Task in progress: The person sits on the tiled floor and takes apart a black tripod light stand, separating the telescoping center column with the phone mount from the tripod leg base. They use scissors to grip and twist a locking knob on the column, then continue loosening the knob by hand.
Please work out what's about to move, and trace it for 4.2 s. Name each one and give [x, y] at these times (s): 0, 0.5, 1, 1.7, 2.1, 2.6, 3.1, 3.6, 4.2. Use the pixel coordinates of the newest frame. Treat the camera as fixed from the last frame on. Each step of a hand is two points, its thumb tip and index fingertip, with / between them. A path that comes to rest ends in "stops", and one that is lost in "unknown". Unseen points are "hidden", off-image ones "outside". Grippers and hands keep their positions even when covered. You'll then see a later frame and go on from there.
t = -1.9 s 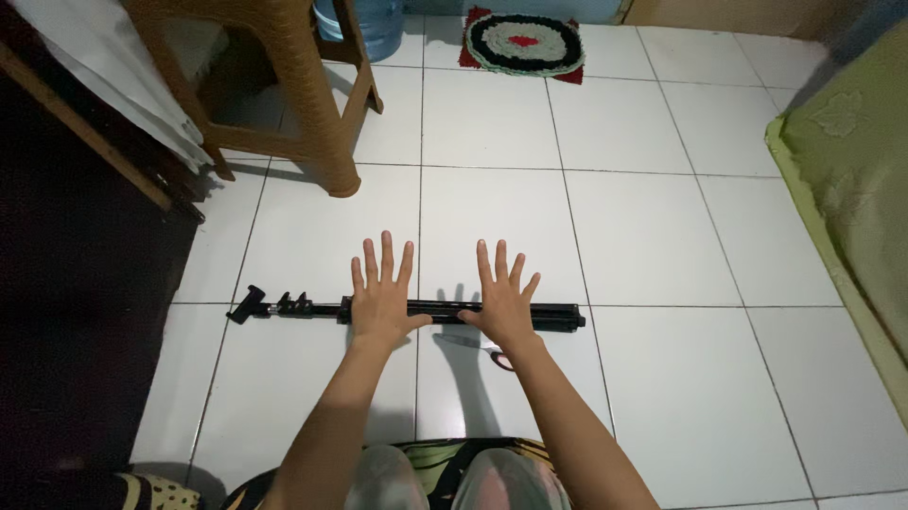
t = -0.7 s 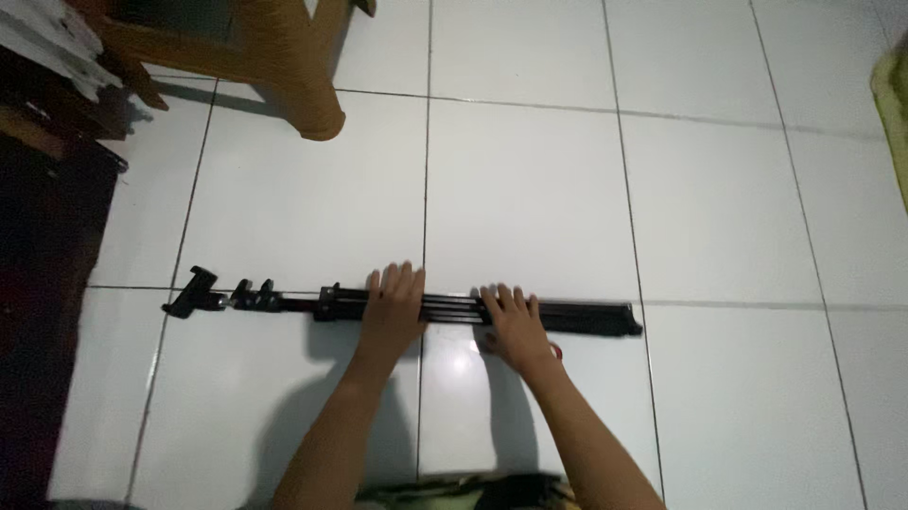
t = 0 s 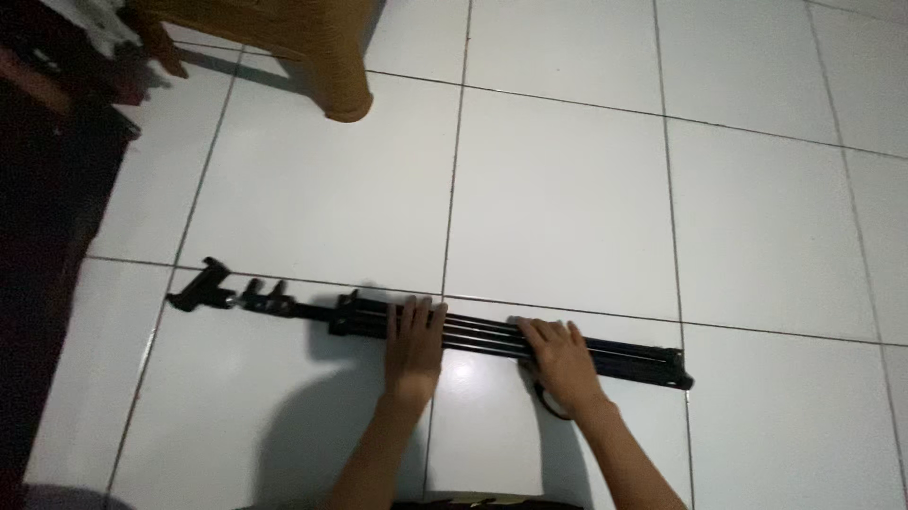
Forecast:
black tripod leg base: [494, 337] [527, 326] [528, 336] [505, 311] outside [459, 361] [321, 455] [333, 443] [334, 451]
black center column with phone mount: [312, 312] [348, 304] [351, 315] [264, 110] outside [776, 205] [732, 343] [671, 386] [668, 375]
red and black handled scissors: [546, 397] [546, 397] [482, 352] [633, 479] outside [645, 470] hidden hidden hidden
left hand: [435, 340]/[441, 299] [323, 300]/[330, 294] [326, 307]/[314, 302] [196, 89]/[138, 4] unknown
right hand: [523, 361]/[514, 316] [567, 341]/[550, 303] [519, 380]/[523, 361] [628, 463]/[639, 430] [626, 447]/[654, 433] [592, 423]/[621, 408] [763, 328]/[721, 283] [704, 355]/[718, 363] [716, 378]/[700, 351]

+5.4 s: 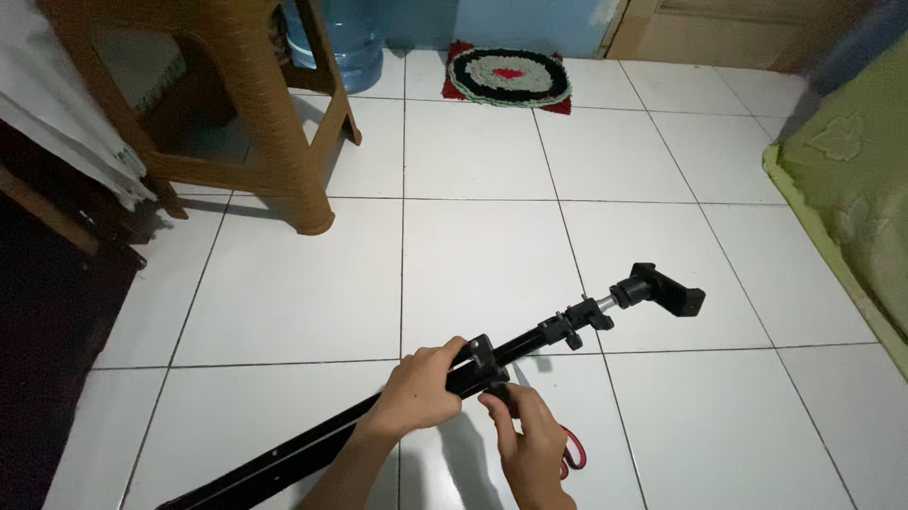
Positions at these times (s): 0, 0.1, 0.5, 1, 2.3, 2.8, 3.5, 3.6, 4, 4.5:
black tripod leg base: [326, 442] [325, 443] [327, 450] [327, 444] [322, 441] [327, 426] [336, 419] [325, 420] [318, 427] [322, 440]
black center column with phone mount: [531, 341] [533, 346] [539, 359] [530, 361] [525, 356] [526, 349] [530, 346] [528, 343] [528, 343] [541, 351]
left hand: [442, 399]/[463, 365] [444, 400]/[465, 366] [449, 414]/[466, 375] [440, 408]/[468, 361] [439, 402]/[464, 355] [441, 389]/[468, 346] [443, 384]/[464, 336] [442, 386]/[465, 335] [439, 390]/[470, 341] [454, 403]/[480, 351]
right hand: [498, 395]/[493, 396] [505, 394]/[495, 399] [491, 414]/[493, 408] [494, 412]/[484, 417] [516, 393]/[477, 408] [512, 392]/[489, 411] [494, 391]/[494, 395] [503, 384]/[481, 404] [482, 404]/[497, 391] [501, 397]/[491, 405]

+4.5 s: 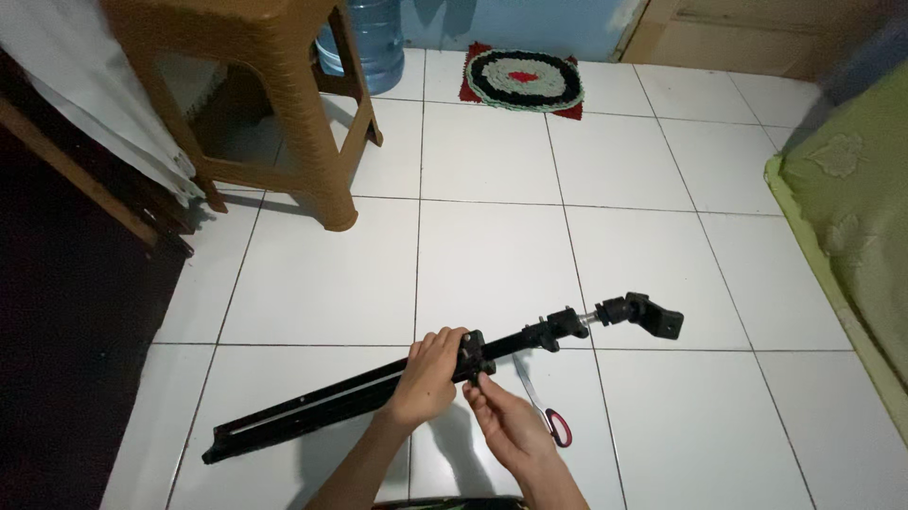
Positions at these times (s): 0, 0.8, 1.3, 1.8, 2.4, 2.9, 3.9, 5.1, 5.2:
black tripod leg base: [343, 399] [348, 413] [356, 420] [372, 417] [373, 413] [371, 407] [368, 402] [409, 342] [415, 341]
black center column with phone mount: [516, 341] [526, 364] [536, 377] [566, 381] [547, 349] [537, 335] [542, 339] [499, 208] [507, 206]
left hand: [445, 378]/[468, 339] [442, 393]/[475, 355] [444, 409]/[475, 368] [460, 410]/[491, 367] [460, 396]/[486, 351] [456, 383]/[482, 344] [470, 365]/[494, 338] [431, 285]/[428, 272] [439, 284]/[433, 273]
right hand: [482, 375]/[475, 381] [515, 362]/[519, 361] [530, 364]/[547, 361] [560, 347]/[582, 365] [527, 373]/[537, 369] [494, 393]/[509, 385] [497, 381]/[525, 376] [447, 294]/[451, 290] [456, 297]/[460, 296]

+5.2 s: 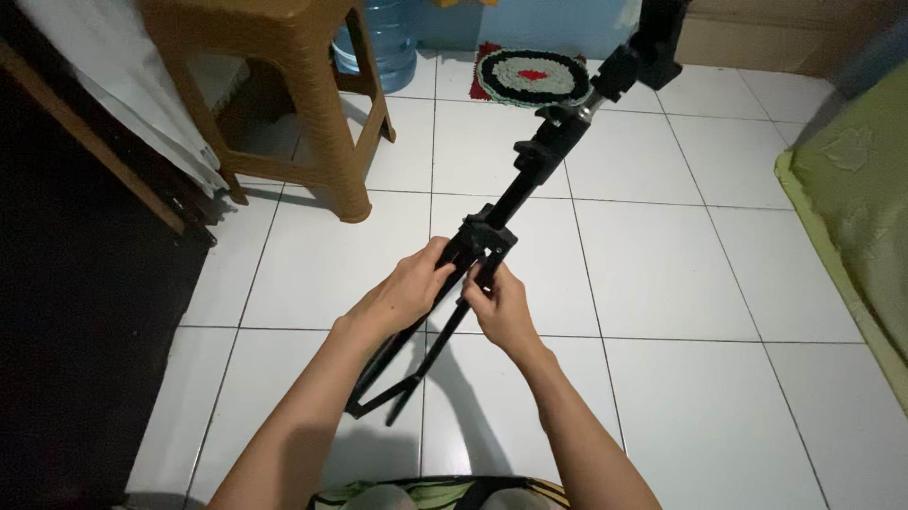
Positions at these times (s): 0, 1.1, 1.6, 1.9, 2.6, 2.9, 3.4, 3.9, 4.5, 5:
black tripod leg base: [426, 323] [429, 342] [365, 335] [373, 353] [372, 355] [386, 347] [417, 341] [447, 346] [399, 355] [371, 374]
black center column with phone mount: [518, 191] [540, 181] [588, 271] [600, 290] [599, 297] [599, 301] [614, 321] [655, 336] [666, 354] [642, 354]
left hand: [450, 266]/[444, 255] [467, 248]/[454, 260] [500, 304]/[467, 298] [507, 325]/[473, 318] [505, 331]/[471, 327] [518, 323]/[487, 313] [363, 375]/[328, 388] [325, 348]/[318, 347] [259, 360]/[208, 347] [435, 367]/[414, 365]
right hand: [467, 282]/[470, 281] [503, 236]/[482, 239] [594, 224]/[612, 258] [604, 254]/[614, 269] [615, 256]/[630, 277] [641, 254]/[656, 280] [676, 279]/[689, 305] [730, 299]/[751, 330] [821, 311]/[826, 356] [769, 308]/[785, 350]

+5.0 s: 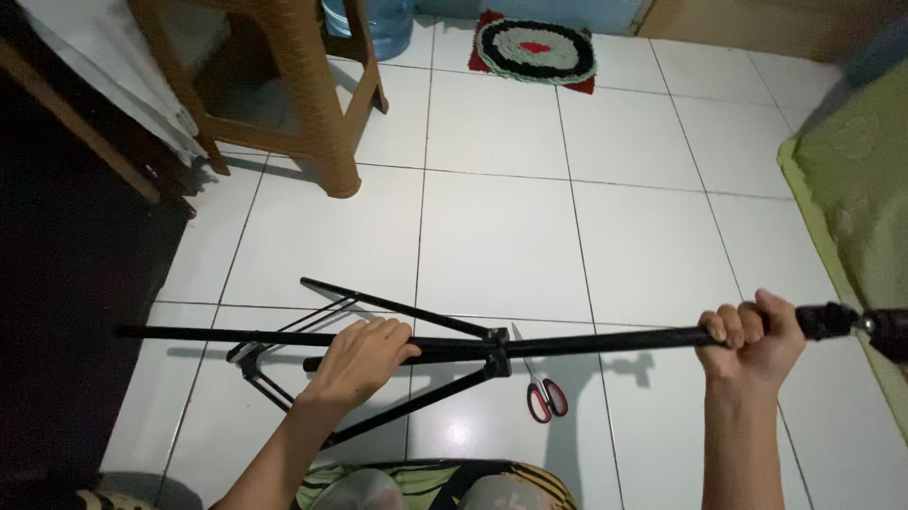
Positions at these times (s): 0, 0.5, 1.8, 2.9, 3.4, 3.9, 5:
black tripod leg base: [355, 354] [339, 348] [354, 358] [361, 367] [355, 373] [356, 383] [363, 382]
black center column with phone mount: [631, 340] [663, 331] [687, 331] [695, 334] [705, 339] [706, 350] [735, 337]
left hand: [420, 349]/[399, 346] [406, 348]/[386, 345] [425, 366]/[395, 362] [435, 372]/[401, 373] [430, 375]/[400, 375] [431, 390]/[403, 384] [441, 387]/[412, 381]
right hand: [762, 297]/[774, 340] [775, 300]/[761, 315] [834, 297]/[800, 313] [828, 299]/[800, 330] [890, 305]/[830, 331] [870, 312]/[823, 350] outside/[888, 313]

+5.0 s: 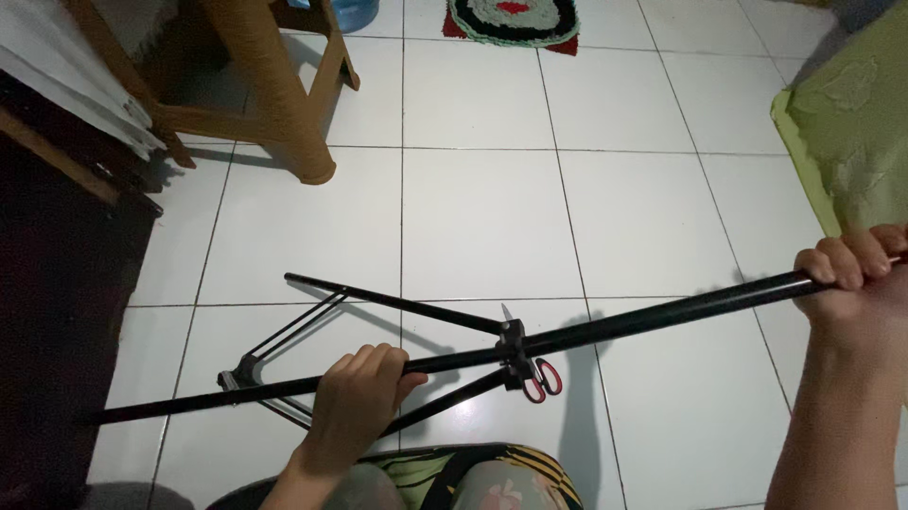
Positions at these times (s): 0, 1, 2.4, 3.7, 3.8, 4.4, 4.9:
black tripod leg base: [340, 380] [319, 375] [432, 276] [299, 202] stops
black center column with phone mount: [731, 299] [756, 305] [651, 175] [629, 161] [625, 163] [611, 173] [506, 237]
left hand: [428, 376]/[397, 372] [389, 365]/[366, 370] [388, 249]/[398, 258] [480, 269]/[462, 213] [561, 287]/[552, 227] [628, 249]/[632, 216] [498, 253]/[493, 243]
right hand: outside/[889, 264] outside/[903, 269] [471, 276]/[509, 287] [490, 257]/[509, 281] [486, 258]/[505, 281] [465, 268]/[475, 296] [538, 278]/[547, 259]

